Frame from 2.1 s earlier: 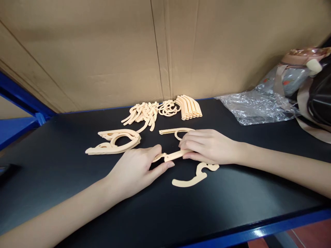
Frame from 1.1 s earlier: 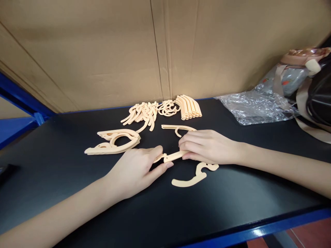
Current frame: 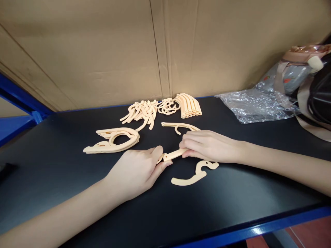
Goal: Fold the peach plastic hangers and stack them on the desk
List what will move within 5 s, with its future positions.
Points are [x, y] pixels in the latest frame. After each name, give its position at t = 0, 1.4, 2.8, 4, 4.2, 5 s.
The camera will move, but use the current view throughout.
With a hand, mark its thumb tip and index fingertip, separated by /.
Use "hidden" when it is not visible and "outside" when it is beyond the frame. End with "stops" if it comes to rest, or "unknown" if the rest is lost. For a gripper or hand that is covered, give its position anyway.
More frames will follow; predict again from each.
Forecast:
peach folding plastic hanger: [185, 139] [185, 136] [187, 139] [170, 147] [171, 147] [165, 162]
peach hanger clip piece: [160, 159] [160, 165] [173, 149] hidden hidden hidden
left hand: [169, 159]/[155, 166] [165, 163]/[160, 166] [173, 170]/[171, 163] [160, 149]/[163, 140] [162, 152]/[167, 141] [161, 150]/[163, 151]
right hand: [183, 156]/[184, 153] [184, 154]/[184, 147] [189, 128]/[184, 130] [191, 160]/[181, 155] [189, 144]/[178, 141] [188, 164]/[174, 152]

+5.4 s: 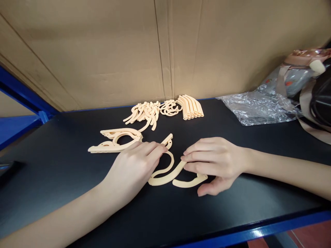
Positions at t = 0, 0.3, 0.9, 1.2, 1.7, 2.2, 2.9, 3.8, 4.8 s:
peach folding plastic hanger: [165, 165] [162, 164] [166, 160] [169, 162] [168, 163] [167, 161] [166, 154] [167, 147] [165, 146]
peach hanger clip piece: [197, 180] [188, 178] [204, 153] [200, 148] [191, 134] [196, 134] [196, 135] [200, 140] [198, 152]
left hand: [158, 153]/[165, 152] [157, 154]/[164, 151] [161, 157]/[169, 157] [166, 163]/[172, 158] [165, 170]/[174, 154] [155, 164]/[174, 152] [191, 177]/[190, 163] [184, 160]/[180, 162] [184, 159]/[180, 160]
right hand: [197, 192]/[190, 174] [193, 169]/[194, 175] [189, 137]/[197, 137] [189, 140]/[192, 141] [199, 137]/[192, 137] [192, 134]/[192, 134] [199, 136]/[200, 138] [204, 141]/[202, 142] [202, 156]/[196, 154]

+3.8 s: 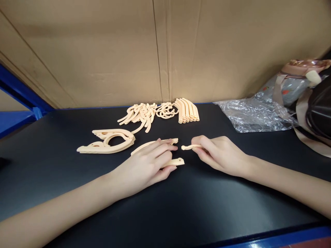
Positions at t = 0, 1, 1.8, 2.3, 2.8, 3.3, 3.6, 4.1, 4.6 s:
peach folding plastic hanger: [158, 151] [156, 150] [156, 151] [156, 151] [157, 152] [164, 157] [164, 170] [161, 172] [167, 160]
peach hanger clip piece: [192, 146] [190, 158] [189, 162] [191, 163] [192, 167] [192, 152] [183, 176] [169, 191] [172, 179]
left hand: [174, 166]/[171, 167] [174, 165]/[170, 165] [175, 166]/[170, 165] [175, 167]/[169, 167] [175, 170]/[167, 170] [163, 149]/[171, 149] [162, 145]/[167, 148] [160, 145]/[169, 147] [161, 144]/[170, 148]
right hand: [196, 147]/[194, 147] [192, 163]/[188, 159] [191, 169]/[187, 159] [191, 173]/[186, 158] [190, 176]/[185, 160] [199, 171]/[195, 171] [202, 199]/[193, 205] [197, 231]/[177, 221] [202, 161]/[179, 160]

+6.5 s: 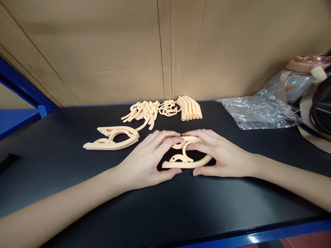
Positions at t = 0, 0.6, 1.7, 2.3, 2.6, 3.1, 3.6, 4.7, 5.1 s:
peach folding plastic hanger: [190, 153] [187, 156] [187, 155] [189, 155] [192, 159] [126, 128] [113, 134] stops
left hand: [178, 169]/[184, 142] [180, 180]/[187, 148] [181, 173]/[186, 144] [183, 174]/[183, 141] [183, 177]/[187, 141] [126, 141]/[132, 115] [105, 145]/[116, 121] [105, 143]/[115, 115] [103, 142]/[116, 116]
right hand: [194, 176]/[186, 155] [195, 177]/[187, 156] [194, 177]/[187, 155] [196, 175]/[192, 135] [196, 183]/[192, 139] [196, 174]/[188, 136] [194, 173]/[180, 146] stops

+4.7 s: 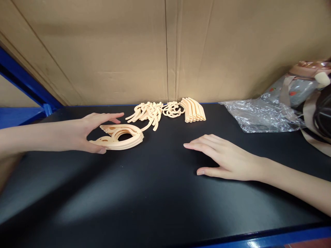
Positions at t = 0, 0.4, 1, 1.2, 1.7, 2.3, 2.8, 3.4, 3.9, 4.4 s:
left hand: [111, 142]/[120, 115] [109, 141]/[121, 115] [114, 139]/[123, 113] [112, 142]/[123, 115] [110, 142]/[121, 115] [137, 134]/[138, 117] [173, 142]/[156, 124] [171, 140]/[159, 125] [168, 139]/[159, 128] [167, 138]/[164, 125]

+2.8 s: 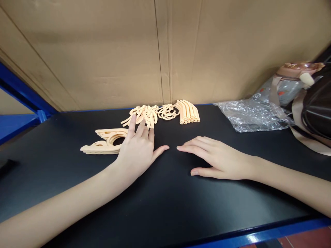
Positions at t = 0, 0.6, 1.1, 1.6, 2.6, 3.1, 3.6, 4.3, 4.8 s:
peach hanger clip piece: hidden hidden hidden [149, 125] [178, 154] [178, 152] [180, 157] [179, 151] [179, 151]
peach hanger clip piece: hidden hidden hidden hidden [150, 129] [150, 129] [151, 126] [181, 141] [184, 156]
left hand: [168, 145]/[151, 128] [166, 143]/[155, 128] [163, 142]/[154, 131] [162, 141]/[159, 129] [167, 154]/[176, 151] [167, 151]/[174, 150] [150, 134]/[144, 137] [169, 152]/[167, 158] [169, 154]/[167, 162]
right hand: [193, 176]/[178, 150] [192, 175]/[178, 152] [192, 175]/[178, 152] [192, 175]/[179, 154] [192, 153]/[187, 148] [192, 153]/[187, 147] [193, 148]/[193, 150] [194, 147]/[194, 133] [194, 155]/[192, 150]

